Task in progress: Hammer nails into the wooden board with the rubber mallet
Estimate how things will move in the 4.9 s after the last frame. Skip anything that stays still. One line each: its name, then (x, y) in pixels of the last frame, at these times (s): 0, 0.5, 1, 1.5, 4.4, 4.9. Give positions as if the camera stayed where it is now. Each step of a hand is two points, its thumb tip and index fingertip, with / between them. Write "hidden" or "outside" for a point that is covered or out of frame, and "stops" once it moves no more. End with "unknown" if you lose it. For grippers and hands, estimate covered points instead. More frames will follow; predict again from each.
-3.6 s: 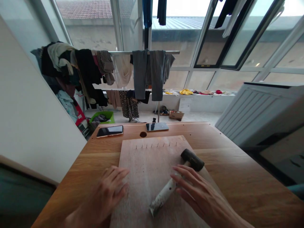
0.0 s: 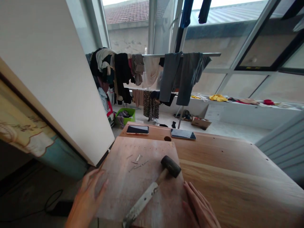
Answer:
black rubber mallet: (158, 181) (158, 181) (224, 207) (246, 213) hidden (239, 199)
pale wooden board: (142, 177) (162, 185) (186, 191) stops
left hand: (104, 181)/(104, 173) (131, 192)/(129, 181) (162, 186)/(166, 179) (171, 168)/(174, 169) (207, 163)/(211, 153) (196, 178)/(193, 171)
right hand: (187, 205)/(186, 185) (212, 221)/(203, 198) (235, 224)/(228, 205) (243, 223)/(238, 209) unknown

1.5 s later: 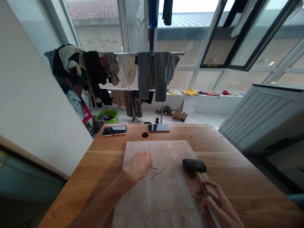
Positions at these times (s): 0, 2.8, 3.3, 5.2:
black rubber mallet: (201, 185) hidden (200, 174) (196, 166)
left hand: (146, 162)/(150, 163) (178, 151)/(181, 141) (168, 166)/(166, 160) (172, 149)/(174, 147)

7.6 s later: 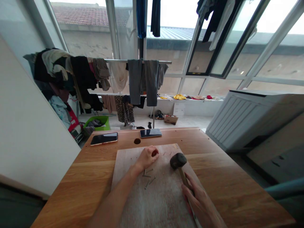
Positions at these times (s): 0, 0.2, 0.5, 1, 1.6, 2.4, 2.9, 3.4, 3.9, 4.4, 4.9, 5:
black rubber mallet: (186, 181) (180, 175) (172, 166) (175, 174) (176, 181) (176, 181) (173, 172) (163, 168) (173, 180) (174, 180) (171, 176) (167, 172)
left hand: (158, 155)/(158, 155) (158, 155)/(159, 155) (158, 155)/(158, 156) (154, 160)/(152, 157) (146, 164)/(150, 163) (149, 155)/(154, 155) (153, 156)/(154, 150) (152, 156)/(155, 152) (151, 175)/(150, 172) (147, 153)/(148, 151) (146, 156)/(148, 152) (146, 156)/(148, 148)

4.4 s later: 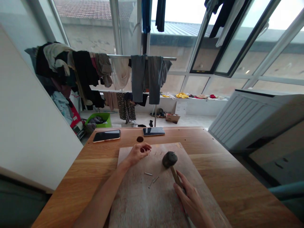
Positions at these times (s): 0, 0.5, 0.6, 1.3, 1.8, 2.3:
black rubber mallet: (178, 180) (175, 176) (171, 172) (166, 170) (172, 181) (172, 180)
small steel nail: (148, 174) (148, 174) (148, 174) (148, 174) (147, 174) (143, 155)
left hand: (150, 152)/(151, 150) (149, 155)/(151, 151) (149, 155)/(151, 147) (148, 158)/(149, 151) (146, 174)/(146, 175) (143, 156)/(144, 159)
right hand: (175, 182)/(172, 171) (172, 178)/(170, 167) (168, 175)/(167, 164) (163, 172)/(162, 161) (170, 184)/(169, 172) (170, 183)/(169, 172)

